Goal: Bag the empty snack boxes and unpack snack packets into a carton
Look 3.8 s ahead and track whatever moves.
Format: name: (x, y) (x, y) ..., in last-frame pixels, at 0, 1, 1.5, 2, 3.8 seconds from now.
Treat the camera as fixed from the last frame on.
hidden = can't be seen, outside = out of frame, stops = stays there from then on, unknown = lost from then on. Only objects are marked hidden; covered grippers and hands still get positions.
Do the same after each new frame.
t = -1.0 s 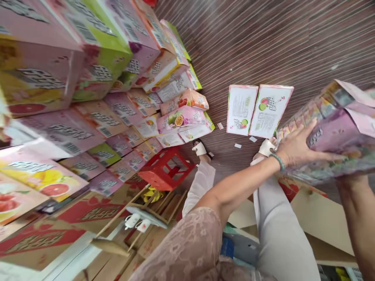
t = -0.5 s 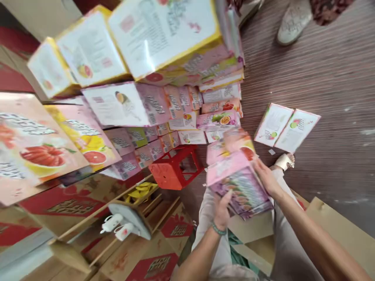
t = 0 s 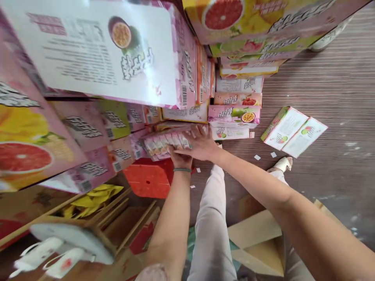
white and green guava snack box: (284, 129) (284, 127) (268, 148) (240, 187) hidden
white and green guava snack box: (305, 137) (305, 137) (307, 142) hidden (149, 156)

